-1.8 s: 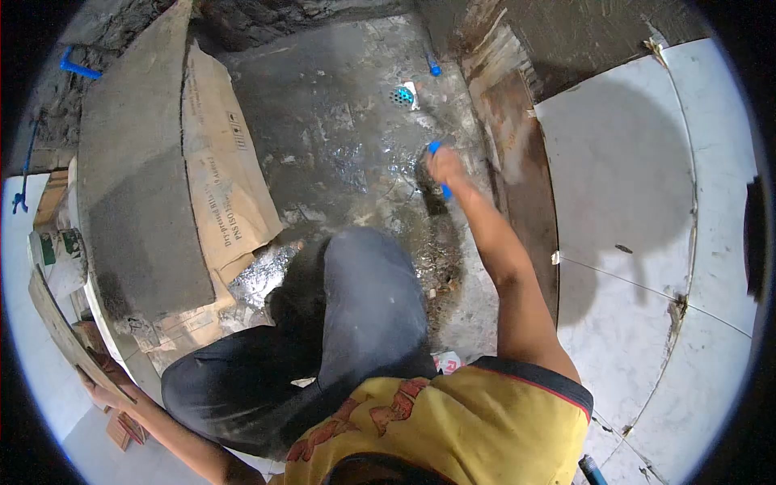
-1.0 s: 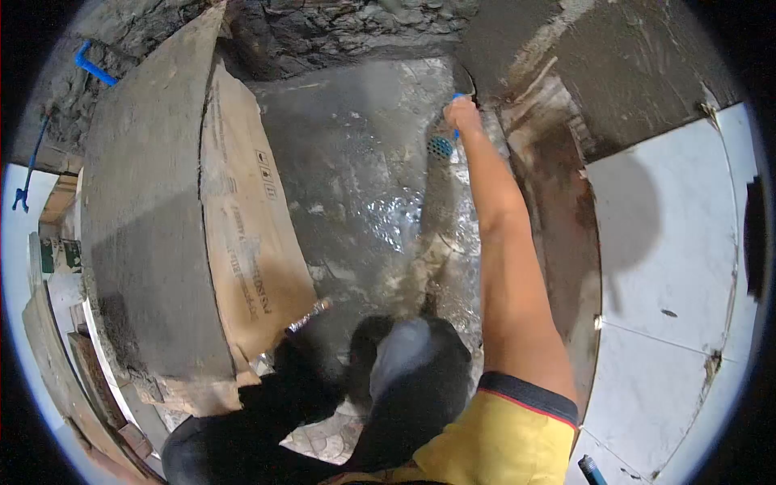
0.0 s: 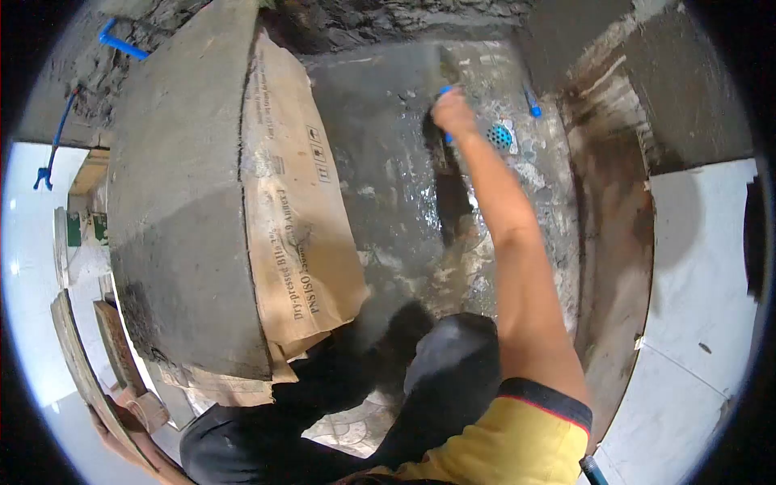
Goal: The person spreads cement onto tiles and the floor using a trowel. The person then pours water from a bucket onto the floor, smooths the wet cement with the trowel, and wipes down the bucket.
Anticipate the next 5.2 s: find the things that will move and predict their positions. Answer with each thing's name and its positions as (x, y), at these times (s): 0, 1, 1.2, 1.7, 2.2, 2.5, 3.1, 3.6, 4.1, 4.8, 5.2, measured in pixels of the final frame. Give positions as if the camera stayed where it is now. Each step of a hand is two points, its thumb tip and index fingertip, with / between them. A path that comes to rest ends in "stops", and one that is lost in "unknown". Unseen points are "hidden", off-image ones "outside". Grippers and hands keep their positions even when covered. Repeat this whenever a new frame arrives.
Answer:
blue-handled trowel: (446, 90) (353, 107) (396, 125) (424, 99) (420, 129) (489, 127) (490, 127) (495, 115) (510, 98) (449, 116) (456, 83)
cement-coated wooden board: (95, 388) (82, 383) (93, 383) (95, 391) (99, 378) (94, 376) (91, 371) (93, 374) (88, 371) (98, 379) (99, 374)
left hand: (107, 405)/(94, 397) (88, 400)/(81, 374) (98, 402)/(90, 385) (98, 409)/(91, 394) (101, 402)/(89, 395) (100, 402)/(89, 394) (96, 395)/(85, 387) (96, 399)/(86, 389) (99, 402)/(89, 391) (100, 412)/(90, 398) (100, 420)/(89, 404)
right hand: (443, 101)/(452, 98) (368, 112)/(372, 113) (410, 130)/(415, 122) (429, 110)/(440, 102) (431, 141)/(441, 129) (478, 140)/(488, 137) (483, 131)/(497, 133) (482, 126)/(489, 127) (501, 109)/(507, 111) (443, 127)/(455, 125) (440, 93)/(448, 94)

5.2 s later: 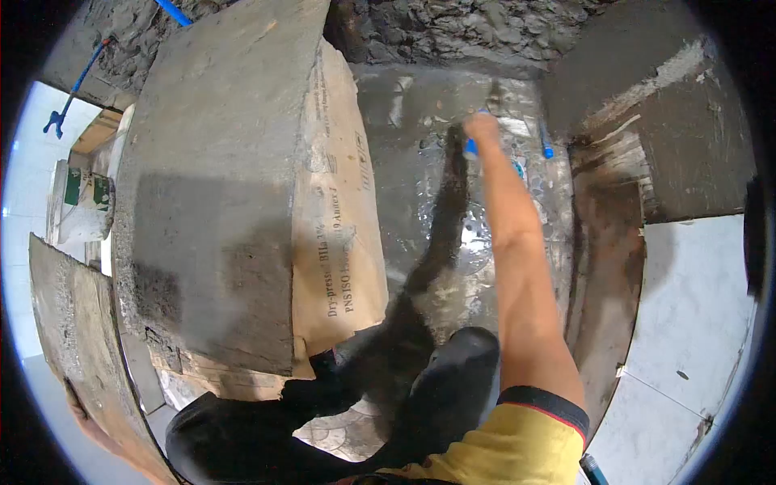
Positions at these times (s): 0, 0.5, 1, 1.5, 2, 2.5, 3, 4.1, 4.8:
blue-handled trowel: (480, 115) (448, 105) (505, 138) (465, 125) (447, 183) (444, 208) (478, 225) (558, 256) (525, 326)
cement-coated wooden board: (82, 346) (84, 348) (84, 353) (85, 342) (87, 338) (79, 309) (78, 302) (89, 286) (92, 260)
left hand: (78, 395)/(68, 376) (81, 395)/(67, 380) (80, 396)/(75, 377) (78, 391)/(66, 370) (78, 387)/(66, 367) (65, 362)/(58, 340) (63, 362)/(59, 338) (68, 351)/(65, 325) (73, 324)/(67, 303)
right hand: (464, 122)/(471, 125) (443, 115)/(448, 113) (491, 147)/(501, 151) (466, 135)/(474, 136) (460, 196)/(463, 185) (453, 220)/(453, 216) (478, 241)/(489, 236) (546, 260)/(550, 263) (518, 337)/(528, 337)

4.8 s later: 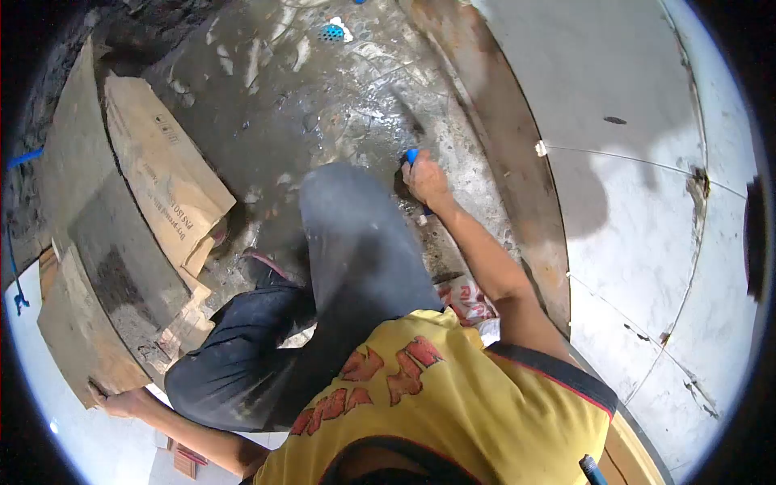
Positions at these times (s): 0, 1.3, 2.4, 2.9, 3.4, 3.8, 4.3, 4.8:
blue-handled trowel: (412, 152) (455, 192) (220, 93) (247, 44) (265, 95) (298, 68) (267, 31) (220, 46)
cement-coated wooden board: (82, 333) (84, 333) (118, 401) (121, 409) (124, 412) (197, 237) (263, 262) (267, 282)
left hand: (96, 383)/(89, 376) (104, 368)/(92, 371) (132, 429)/(122, 422) (141, 455)/(130, 441) (140, 478)/(126, 465) (233, 328)/(216, 318) (271, 293)/(254, 280) (273, 313)/(259, 298)
right hand: (411, 165)/(425, 161) (451, 203)/(467, 201) (239, 90)/(233, 90) (260, 49)/(257, 45) (287, 92)/(282, 87) (307, 75)/(305, 65) (280, 42)/(278, 36) (228, 48)/(229, 45)

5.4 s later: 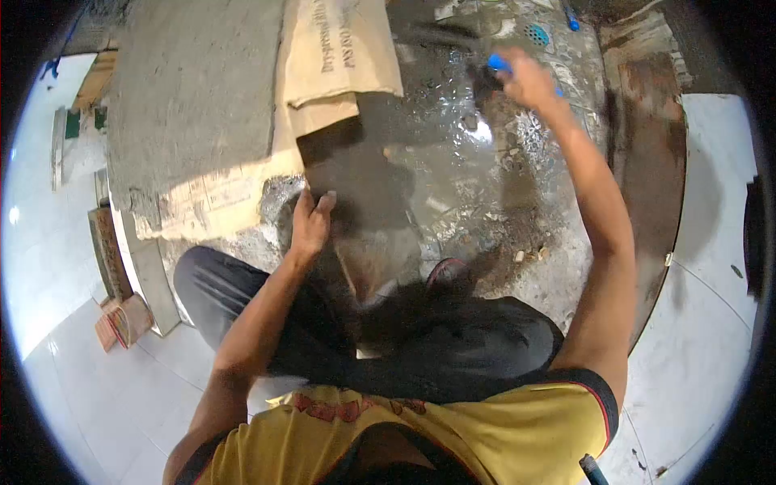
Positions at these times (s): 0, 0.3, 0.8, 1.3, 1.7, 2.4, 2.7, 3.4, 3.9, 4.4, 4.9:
blue-handled trowel: (492, 58) (493, 44) (498, 103) (305, 195) (190, 195) (207, 108) (217, 149) (243, 185) (237, 213) (246, 261) (305, 260)
cement-coated wooden board: (361, 206) (360, 213) (341, 196) (228, 279) (165, 319) (173, 288) (173, 288) (178, 291) stops
left hand: (327, 194)/(320, 183) (335, 197)/(333, 185) (351, 217)/(345, 196) (227, 280)/(227, 277) (153, 311)/(151, 308) (164, 292)/(162, 293) stops
right hand: (506, 77)/(499, 54) (499, 54)/(493, 33) (509, 110)/(501, 93) (307, 207)/(306, 185) (198, 198)/(197, 190) (212, 120)/(219, 113) (224, 152)/(223, 142) (252, 190)/(246, 180) (241, 205)/(237, 205) (246, 278)/(255, 263) (292, 272)/(300, 274)

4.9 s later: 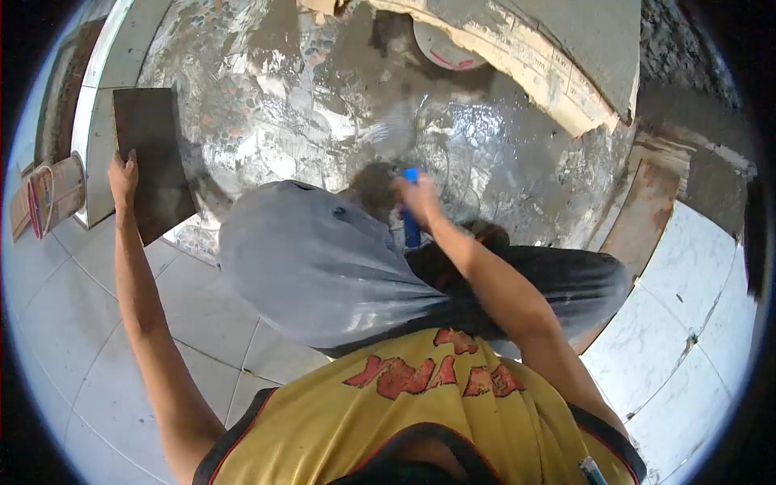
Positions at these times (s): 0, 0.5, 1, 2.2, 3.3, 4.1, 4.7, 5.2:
blue-handled trowel: (409, 173) (400, 150) (430, 183) hidden (556, 155) (590, 168) (530, 184) (535, 146)
cement-coated wooden board: (153, 160) (152, 160) (153, 160) hidden (443, 166) (479, 167) (486, 160) (480, 161)
right hand: (385, 180)/(386, 186) (378, 142)/(376, 158) (411, 188)/(417, 201) unknown

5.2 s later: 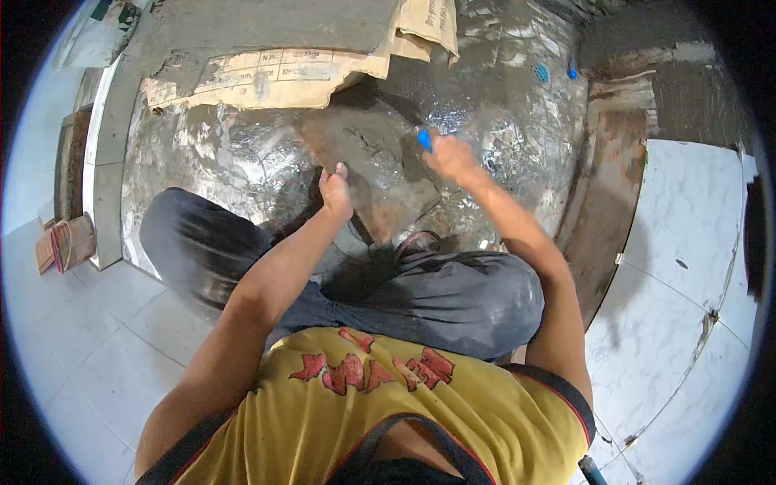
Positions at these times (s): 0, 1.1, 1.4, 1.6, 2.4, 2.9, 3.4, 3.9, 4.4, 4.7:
blue-handled trowel: (422, 136) (440, 193) (495, 185) (539, 191) (475, 191) (547, 280) (424, 465) (405, 470) outside (424, 439)
cement-coated wooden board: (367, 170) (387, 174) (397, 170) (400, 170) (427, 158) (511, 152) (559, 256) (535, 422) (493, 469) (494, 475)
left hand: (343, 164)/(339, 157) (363, 158)/(365, 151) (371, 151)/(373, 145) (376, 149)/(377, 144) (404, 139)/(401, 133) (493, 128)/(498, 126) (561, 223)/(563, 227) (524, 415)/(538, 407) (468, 455)/(479, 458) (470, 466)/(483, 470)
right hand: (429, 152)/(437, 138) (434, 209)/(449, 203) (487, 198)/(491, 200) (527, 193)/(527, 205) (470, 206)/(482, 191) (530, 294)/(542, 290) (428, 452)/(421, 450) (409, 465)/(400, 459) outside/(420, 478) (433, 443)/(426, 430)

